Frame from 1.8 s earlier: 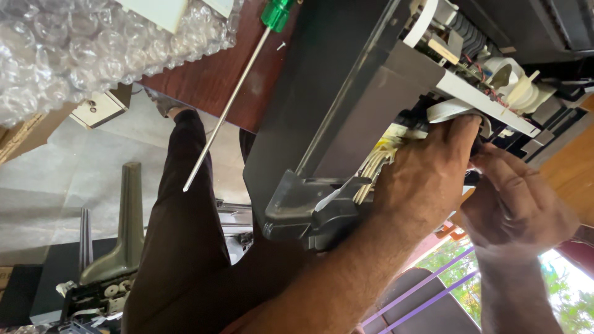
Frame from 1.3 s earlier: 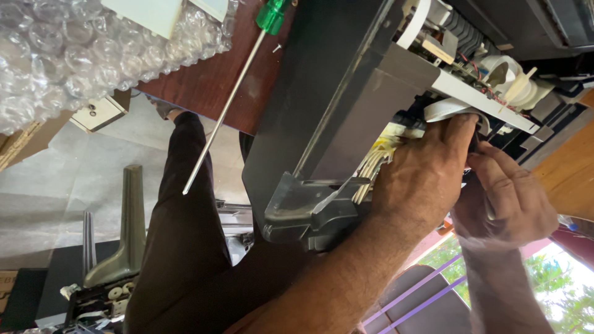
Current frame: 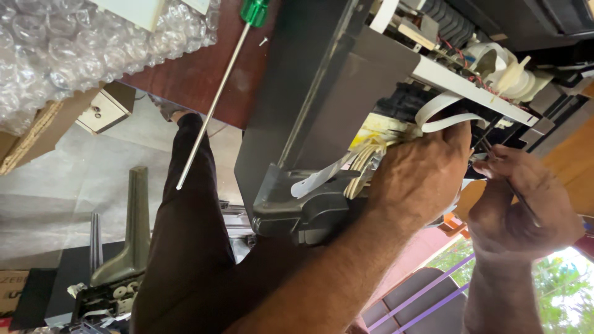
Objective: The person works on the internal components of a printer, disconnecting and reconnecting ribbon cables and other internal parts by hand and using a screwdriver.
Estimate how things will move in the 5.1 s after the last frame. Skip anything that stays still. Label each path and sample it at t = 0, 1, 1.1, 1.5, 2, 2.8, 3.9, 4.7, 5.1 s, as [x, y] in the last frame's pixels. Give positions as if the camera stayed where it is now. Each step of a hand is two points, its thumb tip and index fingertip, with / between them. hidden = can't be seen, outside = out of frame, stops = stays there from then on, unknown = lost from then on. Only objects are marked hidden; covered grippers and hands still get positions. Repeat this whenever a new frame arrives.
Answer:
metal tweezers: [513, 188] [512, 179] [515, 161] [532, 121] [534, 163] [539, 160] [505, 189] [490, 174] [489, 175]
left hand: [453, 150]/[452, 119] [450, 146]/[445, 126] [462, 147]/[444, 129] [470, 148]/[447, 134] [474, 158]/[444, 136] [471, 158]/[445, 133] [459, 158]/[460, 102] [453, 152]/[460, 121] [447, 153]/[452, 126]
right hand: [509, 162]/[494, 165] [512, 144]/[502, 152] [514, 144]/[502, 147] [525, 116]/[520, 121] [513, 155]/[512, 154] [507, 145]/[521, 144] [487, 156]/[485, 154] [465, 130]/[484, 140] [466, 138]/[483, 143]

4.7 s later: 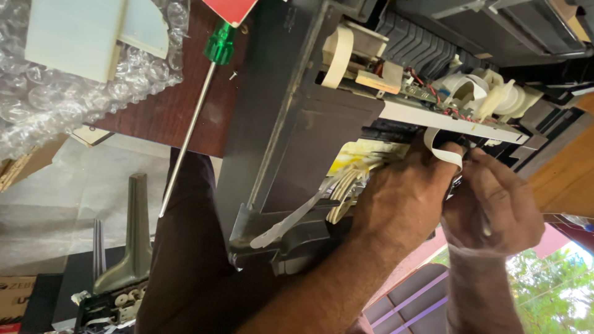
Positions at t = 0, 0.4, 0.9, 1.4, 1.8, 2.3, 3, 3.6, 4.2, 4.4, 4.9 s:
metal tweezers: [479, 202] [478, 202] [494, 202] [482, 214] [505, 192] [503, 184] [482, 208] [483, 199] [527, 256] [482, 229] [452, 198]
black printhead carriage: [455, 174] [456, 173] [459, 175] [455, 173] [459, 171] [459, 171] [456, 174] [456, 173] [461, 159] [471, 161] [462, 136]
left hand: [443, 175]/[450, 142] [437, 175]/[442, 147] [434, 179]/[439, 148] [436, 180]/[447, 133] [438, 183]/[448, 144] [438, 185]/[446, 151] [444, 184]/[452, 149] [445, 178]/[445, 144] [467, 166]/[435, 139] [477, 171]/[449, 140] [468, 148]/[452, 108]
right hand: [455, 153]/[473, 166] [455, 162]/[473, 168] [463, 172]/[502, 181] [437, 181]/[473, 178] [497, 170]/[502, 169] [488, 160]/[491, 165] [449, 154]/[472, 162] [479, 160]/[474, 157] [501, 222]/[497, 227] [467, 219]/[476, 217] [437, 196]/[442, 186]

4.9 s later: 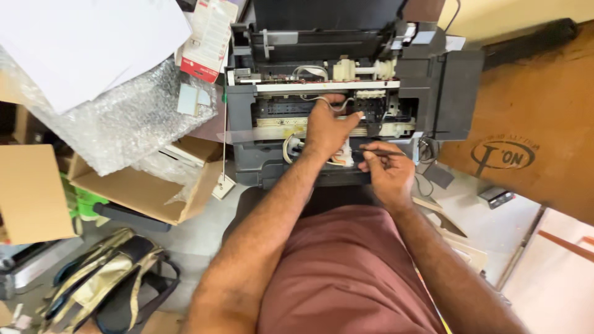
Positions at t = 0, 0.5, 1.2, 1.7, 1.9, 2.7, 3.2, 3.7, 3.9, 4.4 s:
metal tweezers: [382, 152] [384, 152] [395, 138] [378, 134] [369, 136] [360, 129] [353, 125] [350, 122] [349, 125] hidden
black printhead carriage: [357, 109] [358, 112] [368, 116] [347, 117] [342, 114] [333, 121] [328, 126] stops
left hand: [361, 114]/[344, 99] [356, 111]/[345, 107] [350, 106]/[339, 117] [329, 120]/[322, 126] [320, 117]/[305, 128] [324, 142]/[315, 139] [322, 145]/[315, 145] stops
right hand: [369, 153]/[369, 145] [376, 155]/[375, 148] [383, 139]/[380, 135] [369, 140]/[366, 139] [364, 140]/[361, 139] [349, 123]/[351, 115] [344, 120]/[345, 114] [339, 117]/[340, 112] [340, 119]/[337, 114] [341, 132]/[331, 121]

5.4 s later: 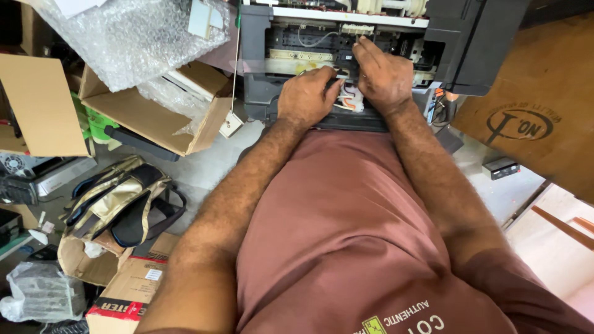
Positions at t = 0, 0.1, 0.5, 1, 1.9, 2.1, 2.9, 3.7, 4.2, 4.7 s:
metal tweezers: hidden hidden [374, 62] [372, 54] [363, 50] [361, 49] [381, 64] [374, 69] stops
black printhead carriage: [346, 58] [346, 56] [346, 57] [345, 59] [336, 55] [343, 51] [337, 56] [339, 69] stops
left hand: [341, 83]/[331, 79] [341, 82]/[331, 78] [339, 82]/[331, 76] [339, 82]/[329, 76] [337, 78]/[325, 74] [338, 79]/[330, 74] [331, 70]/[321, 63] [334, 71]/[329, 75] stops
right hand: [365, 63]/[357, 45] [365, 57]/[359, 46] [364, 46]/[360, 41] [360, 45]/[357, 42] [355, 54]/[343, 42] [368, 51]/[362, 40] [376, 57]/[373, 54] [369, 62]/[367, 60] stops

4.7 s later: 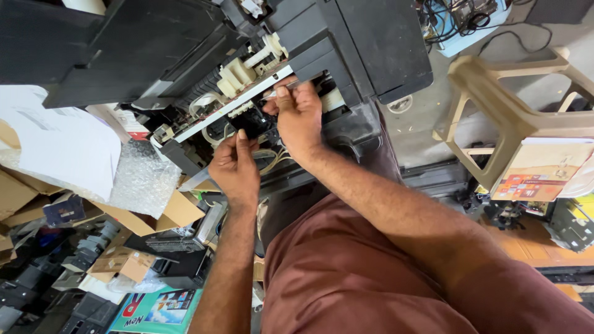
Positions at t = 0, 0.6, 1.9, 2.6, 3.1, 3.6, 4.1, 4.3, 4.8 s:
metal tweezers: [293, 86] [284, 86] [278, 84] [272, 84] [280, 82] [281, 86] [277, 85] stops
black printhead carriage: [251, 123] [252, 119] [221, 146] [243, 132] [243, 130] [245, 130] [247, 129] stops
left hand: [242, 135]/[246, 135] [240, 133]/[245, 136] [211, 150]/[194, 134] [228, 122]/[215, 104] [228, 118]/[217, 106] [229, 118]/[219, 106] [231, 117]/[219, 102] stops
right hand: [279, 88]/[278, 88] [281, 86]/[277, 85] [268, 86]/[268, 87] [262, 83]/[260, 85] [267, 86]/[266, 85] [264, 90]/[263, 87] [261, 92]/[257, 88] stops

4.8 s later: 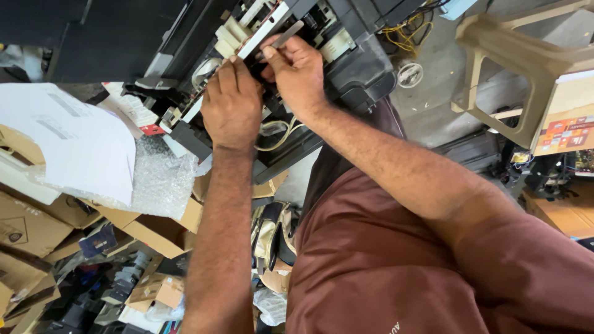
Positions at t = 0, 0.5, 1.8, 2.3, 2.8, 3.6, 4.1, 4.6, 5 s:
metal tweezers: [281, 39] [285, 40] [302, 69] [282, 117] [244, 139] [239, 106] [241, 105] [235, 114] [232, 118]
black printhead carriage: [265, 90] [265, 91] [256, 105] [266, 127] [270, 124] [264, 121] [262, 119] stops
left hand: [246, 75]/[232, 56] [245, 77]/[230, 59] [254, 162]/[248, 157] [246, 152]/[232, 154] [245, 152]/[232, 149] [237, 156]/[227, 147] stops
right hand: [265, 50]/[262, 45] [269, 49]/[265, 50] [289, 78]/[288, 76] [273, 124]/[270, 115] [239, 135]/[232, 137] [236, 114]/[233, 113] [235, 113]/[231, 103] [231, 117]/[224, 112] [227, 117]/[221, 118]

